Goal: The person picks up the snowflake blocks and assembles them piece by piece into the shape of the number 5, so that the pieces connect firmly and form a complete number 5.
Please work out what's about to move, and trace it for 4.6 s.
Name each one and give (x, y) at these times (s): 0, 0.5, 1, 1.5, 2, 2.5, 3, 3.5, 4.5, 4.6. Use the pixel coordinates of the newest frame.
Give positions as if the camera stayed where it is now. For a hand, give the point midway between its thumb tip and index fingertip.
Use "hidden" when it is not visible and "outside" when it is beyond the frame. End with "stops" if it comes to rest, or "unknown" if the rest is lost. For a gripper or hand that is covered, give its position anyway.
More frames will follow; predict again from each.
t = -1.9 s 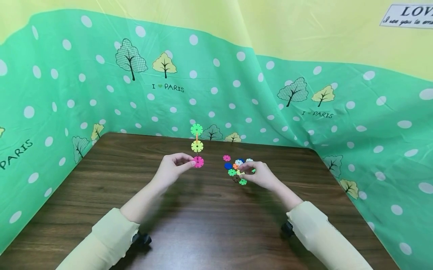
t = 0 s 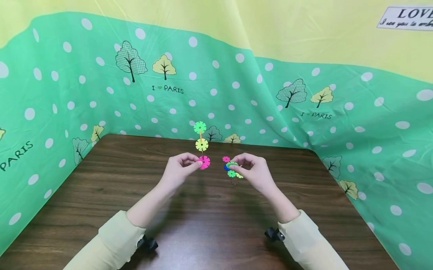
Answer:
multicolored snowflake block assembly: (202, 145) (206, 147) (209, 150) (206, 149) (197, 148) (194, 150) (195, 150) (195, 150) (196, 145) (198, 145)
green snowflake block: (231, 165) (218, 165) (216, 167) (216, 168) (208, 166) (203, 167) (203, 167) (205, 168) (206, 163) (208, 163)
brown snowflake block: (235, 180) (235, 180) (235, 180) (235, 180) (235, 180) (235, 180) (235, 179) (235, 178) (237, 169) (236, 169)
right hand: (238, 166) (225, 167) (221, 169) (221, 169) (237, 170) (242, 180) (240, 183) (240, 183) (244, 172) (243, 170)

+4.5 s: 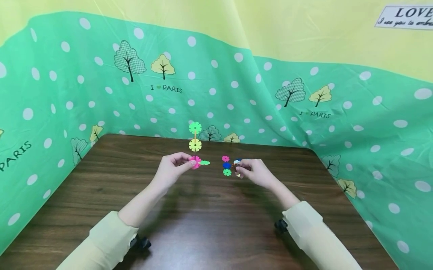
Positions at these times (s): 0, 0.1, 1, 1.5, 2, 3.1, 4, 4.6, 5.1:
multicolored snowflake block assembly: (195, 145) (197, 145) (203, 147) (204, 148) (203, 146) (205, 147) (195, 151) stops
brown snowflake block: (236, 169) (235, 168) (224, 165) (223, 166) (222, 165) (219, 165) (211, 169) hidden hidden
left hand: (201, 163) (203, 162) (209, 164) (210, 165) (213, 164) (214, 164) (207, 165) stops
right hand: (243, 172) (242, 170) (231, 167) (228, 169) (226, 171) (225, 167) (251, 169) (261, 177) (262, 175)

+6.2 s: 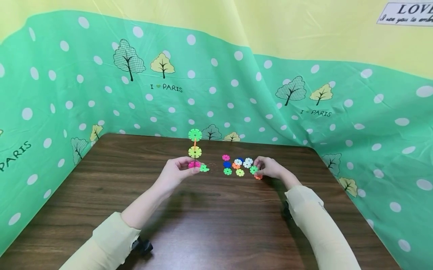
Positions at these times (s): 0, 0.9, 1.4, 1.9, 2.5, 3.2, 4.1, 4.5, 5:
multicolored snowflake block assembly: (195, 152) (195, 148) (198, 150) (199, 149) (202, 149) (202, 149) (200, 141) (202, 138) (198, 141)
green snowflake block: (204, 168) (204, 164) (207, 163) (209, 163) (208, 166) (208, 166) (203, 159) stops
green snowflake block: (254, 170) (245, 156) (235, 160) (228, 166) (224, 168) (222, 170) (218, 165) stops
left hand: (206, 167) (206, 163) (209, 163) (211, 163) (213, 165) (214, 167) (216, 165) (217, 162) (221, 165)
right hand: (262, 171) (253, 156) (243, 159) (236, 164) (232, 167) (231, 168) (227, 163) stops

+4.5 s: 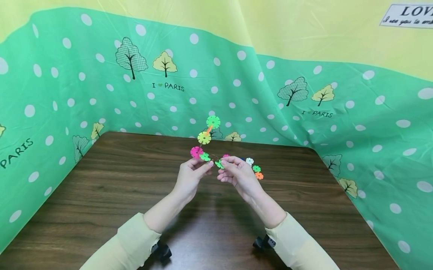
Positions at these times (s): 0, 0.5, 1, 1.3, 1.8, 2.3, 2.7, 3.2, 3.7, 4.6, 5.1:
multicolored snowflake block assembly: (204, 138) (200, 140) (200, 135) (199, 135) (197, 133) (197, 133) (196, 132) (196, 131) (196, 128) (201, 128) (205, 131)
green snowflake block: (205, 157) (205, 157) (200, 155) (198, 153) (195, 152) (195, 152) (194, 151) (194, 150) (194, 147) (197, 146) (200, 150)
brown snowflake block: (213, 158) (213, 159) (208, 158) (206, 157) (203, 156) (203, 156) (202, 155) (202, 154) (202, 151) (205, 151) (207, 153)
green snowflake block: (220, 164) (220, 164) (215, 164) (213, 164) (210, 163) (210, 162) (208, 162) (208, 161) (208, 158) (211, 158) (212, 161)
orange snowflake block: (259, 175) (259, 175) (259, 175) (259, 175) (259, 175) (259, 176) (261, 176) (259, 173) (245, 163) (222, 166) (220, 167)
left hand: (219, 162) (223, 164) (217, 166) (215, 166) (211, 164) (211, 163) (210, 163) (210, 161) (210, 159) (213, 158) (215, 160)
right hand: (228, 162) (229, 162) (245, 164) (257, 164) (264, 170) (263, 175) (267, 175) (266, 174) (252, 165) (227, 168) (225, 168)

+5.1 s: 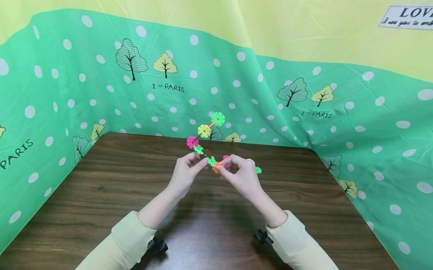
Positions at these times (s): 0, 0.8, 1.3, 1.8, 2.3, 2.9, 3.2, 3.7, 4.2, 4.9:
multicolored snowflake block assembly: (204, 131) (217, 126) (225, 131) (224, 130) (219, 130) (215, 132) (213, 132) (211, 129) (213, 127) (217, 124)
green snowflake block: (199, 150) (205, 143) (208, 143) (206, 141) (201, 139) (197, 139) (195, 140) (194, 138) (196, 135) (200, 133)
brown snowflake block: (206, 154) (210, 149) (210, 150) (208, 148) (202, 147) (198, 148) (196, 147) (196, 145) (196, 143) (200, 142)
green snowflake block: (212, 161) (213, 156) (211, 157) (209, 156) (202, 154) (198, 156) (196, 156) (196, 154) (197, 151) (202, 150)
orange snowflake block: (218, 167) (216, 165) (214, 166) (212, 165) (206, 164) (200, 166) (198, 165) (199, 162) (200, 160) (204, 159)
yellow snowflake block: (241, 173) (241, 173) (241, 173) (241, 173) (241, 173) (241, 173) (240, 173) (241, 172) (242, 167) (232, 159)
left hand: (214, 161) (216, 162) (217, 165) (215, 164) (209, 163) (203, 165) (202, 165) (202, 162) (203, 160) (207, 158)
right hand: (224, 169) (224, 167) (221, 169) (222, 167) (240, 168) (249, 171) (246, 174) (246, 175) (247, 169) (236, 160)

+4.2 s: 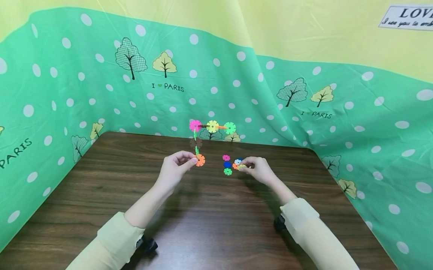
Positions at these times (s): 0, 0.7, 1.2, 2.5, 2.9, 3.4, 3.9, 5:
multicolored snowflake block assembly: (212, 127) (217, 124) (223, 125) (224, 129) (224, 127) (217, 125) (212, 126) (211, 127)
green snowflake block: (196, 135) (200, 133) (205, 133) (206, 138) (206, 136) (200, 136) (195, 135) (194, 136)
brown snowflake block: (196, 143) (200, 142) (205, 142) (207, 146) (206, 144) (201, 143) (196, 143) (194, 144)
green snowflake block: (197, 151) (202, 150) (206, 150) (207, 154) (207, 152) (202, 151) (197, 151) (195, 151)
orange snowflake block: (200, 160) (204, 159) (208, 160) (210, 164) (209, 162) (205, 160) (199, 160) (196, 160)
yellow snowflake block: (242, 167) (231, 159) (222, 160) (217, 164) (216, 162) (214, 159) (208, 159) (206, 160)
left hand: (203, 160) (207, 158) (211, 159) (213, 162) (214, 163) (211, 161) (205, 161) (203, 161)
right hand: (246, 169) (236, 161) (229, 161) (224, 164) (224, 163) (231, 159) (244, 165) (234, 173)

